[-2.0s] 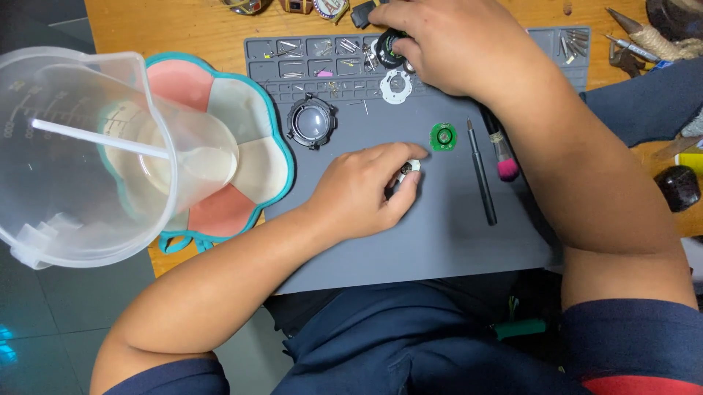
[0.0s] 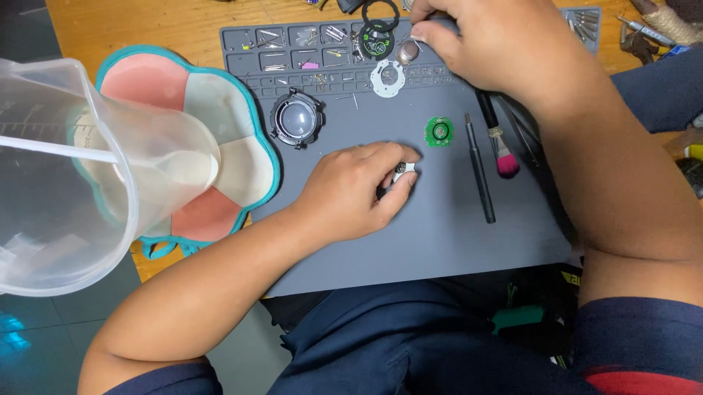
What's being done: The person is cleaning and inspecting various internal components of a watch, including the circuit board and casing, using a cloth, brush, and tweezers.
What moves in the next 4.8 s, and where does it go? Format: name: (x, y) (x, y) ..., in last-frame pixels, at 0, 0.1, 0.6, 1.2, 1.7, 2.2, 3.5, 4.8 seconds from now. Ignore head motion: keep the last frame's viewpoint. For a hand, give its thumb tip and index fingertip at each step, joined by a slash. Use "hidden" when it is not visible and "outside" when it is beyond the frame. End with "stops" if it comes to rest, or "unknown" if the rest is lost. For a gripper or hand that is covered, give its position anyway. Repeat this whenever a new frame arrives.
dark navy cleaning cloth: (661, 93) (661, 93) (661, 93) (661, 93) (661, 93) (661, 93) (661, 93) (559, 154)
thin metal watch plate: hidden hidden hidden hidden (421, 161) (410, 124) (495, 36) (477, 183)
left hand: (409, 176)/(415, 162) (408, 179)/(414, 162) (408, 183)/(413, 163) (394, 148)/(398, 120) (414, 173)/(413, 164) (396, 135)/(389, 114) (491, 24)/(481, 29) (478, 194)/(459, 172)
right hand: (423, 29)/(424, 25) (422, 28)/(418, 28) (440, 22)/(421, 14) (440, 54)/(447, 46) (429, 161)/(434, 154) (561, 122)/(568, 105) (557, 99)/(571, 66) (664, 180)/(659, 156)

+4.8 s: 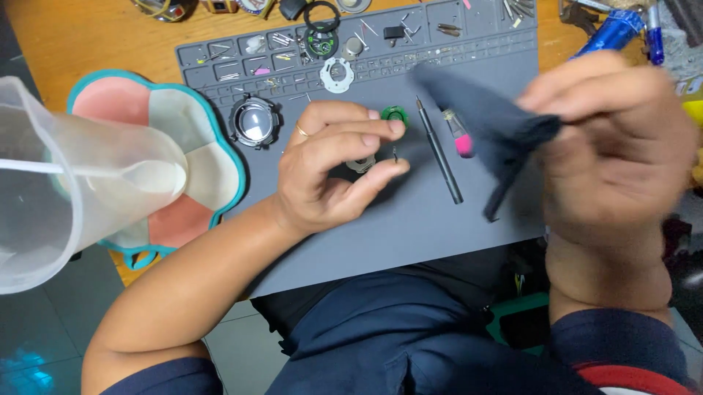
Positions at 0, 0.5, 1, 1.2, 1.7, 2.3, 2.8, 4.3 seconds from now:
dark navy cleaning cloth: (494, 126) (403, 160) (393, 148) (391, 147) (401, 160) (386, 163) (391, 149) (397, 160)
left hand: (404, 167)/(370, 145) (393, 160)/(363, 126) (391, 149)/(361, 111) (395, 152)/(368, 110) (368, 145)/(373, 127) (375, 134)/(377, 125) (371, 131)/(369, 129) (376, 143)/(373, 148)
right hand: (554, 130)/(555, 110) (396, 143)/(388, 150) (397, 131)/(382, 137) (399, 129)/(382, 141) (400, 120)/(385, 135) (389, 140)/(372, 136) (396, 129)/(397, 127) (405, 135)/(398, 141)

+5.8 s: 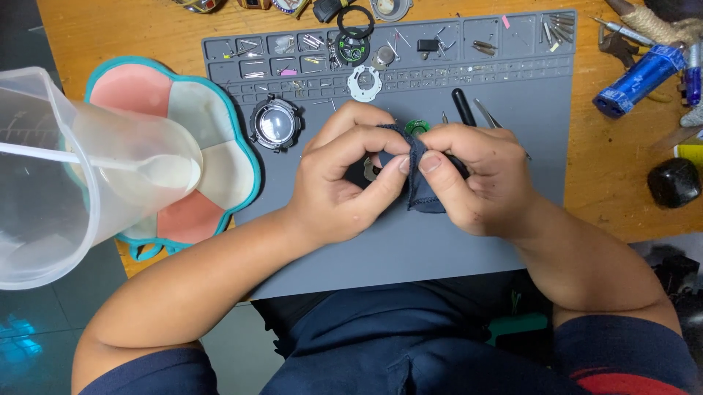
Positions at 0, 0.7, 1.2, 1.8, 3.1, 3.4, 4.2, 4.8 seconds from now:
dark navy cleaning cloth: (421, 170) (424, 154) (436, 173) (423, 178) (663, 126) (586, 106) (613, 111) (613, 111)
pink-bristled brush with black handle: (464, 109) (464, 109) (464, 109) (464, 109) (464, 109) (464, 109) (491, 83) (468, 109)
thin metal watch plate: hidden hidden hidden hidden (396, 153) (385, 132) (381, 102) (401, 110)
left hand: (406, 158)/(407, 151) (401, 164)/(419, 142) (397, 168)/(408, 149) (398, 155)/(416, 147) (390, 162)/(373, 169) (379, 137)/(366, 146) (383, 118)/(368, 117) (406, 129)/(392, 75)
right hand: (428, 156)/(417, 156) (436, 142)/(426, 121) (444, 142)/(437, 136) (446, 148)/(444, 134) outside/(619, 135) (554, 101)/(569, 67) (496, 67)/(497, 35) (465, 114)/(483, 93)

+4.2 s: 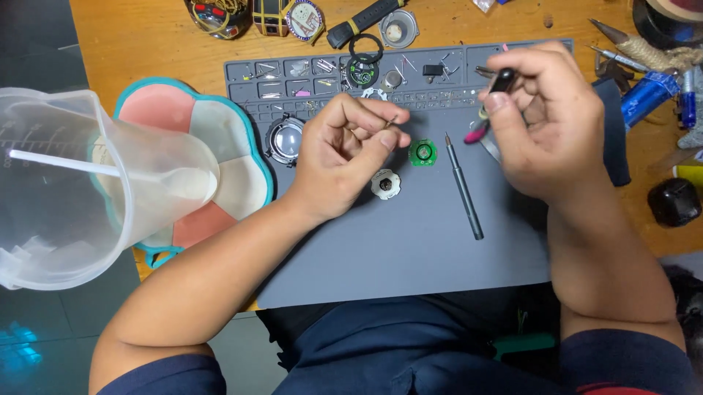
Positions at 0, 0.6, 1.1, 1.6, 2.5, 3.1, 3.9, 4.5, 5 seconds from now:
pink-bristled brush with black handle: (490, 108) (468, 132) (479, 134) (465, 130) (482, 135) (500, 141) (513, 146) (531, 112) (476, 143)
thin metal watch plate: (390, 122) (408, 129) (409, 131) (414, 131) (408, 124) (414, 121) (417, 138) (413, 138) (393, 129)
left hand: (391, 136)/(377, 136) (412, 146)/(400, 98) (409, 145)/(398, 90) (414, 144)/(400, 89) (399, 140)/(403, 86) (411, 153)/(402, 103) (418, 165)/(398, 109) (415, 162)/(394, 114) (402, 143)/(374, 100)
right hand: (496, 92)/(495, 63) (467, 134)/(483, 116) (474, 146)/(494, 125) (460, 137)/(477, 121) (480, 155)/(486, 132) (494, 155)/(499, 135) (509, 160)/(517, 139) (511, 103)/(543, 57) (408, 195)/(399, 149)

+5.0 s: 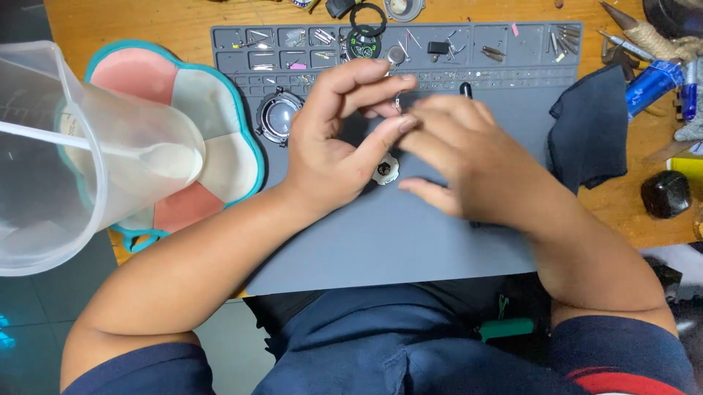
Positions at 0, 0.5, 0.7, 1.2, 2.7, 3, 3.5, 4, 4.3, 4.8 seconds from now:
white round watch movement: (384, 169) (402, 155) (443, 114) (449, 117) (450, 128) (449, 129) (446, 130) (443, 127) (404, 143) (387, 152)
thin metal watch plate: (398, 104) (404, 104) (416, 111) (424, 110) hidden hidden hidden hidden hidden hidden
left hand: (407, 121)/(379, 70) (410, 128)/(376, 80) (420, 135)/(390, 65) (426, 130)/(423, 129) (436, 150)/(437, 128) (435, 152)/(436, 127) (436, 151)/(437, 126) (435, 155)/(427, 97) (355, 112)/(341, 45) (333, 98)/(322, 46)
right hand: (406, 179)/(400, 128) (405, 166)/(406, 140) (438, 132)/(457, 99) (442, 134)/(467, 110) (445, 144)/(488, 135) (446, 144)/(492, 142) (446, 143)/(493, 155) (446, 146)/(485, 135) (407, 158)/(429, 137) (390, 163)/(399, 146)

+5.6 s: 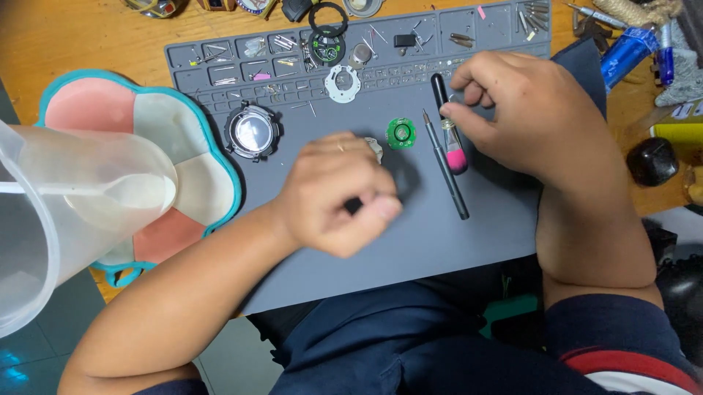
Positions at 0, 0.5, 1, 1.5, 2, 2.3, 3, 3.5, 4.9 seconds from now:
metal tweezers: hidden (471, 85) (485, 49) (402, 77) (385, 57) (402, 47) (407, 40) (417, 30) (440, 50)
small round silver disc: (361, 53) (361, 53) (361, 53) (361, 53) (356, 42) (364, 37) stops
left hand: (389, 198)/(381, 193) (417, 255)/(387, 239) (415, 256)/(384, 240) (415, 260)/(392, 245) (411, 251)/(388, 238) (411, 246)/(383, 232) (411, 244)/(383, 230) (411, 242)/(388, 228) (411, 238)/(388, 224)
right hand: (453, 105)/(466, 90) (481, 101)/(474, 65) (480, 58)/(476, 48) (387, 71)/(391, 63) (371, 54)/(374, 51) (388, 45)/(394, 39) (398, 41)/(396, 37) (410, 26)/(409, 29) (434, 49)/(431, 54)

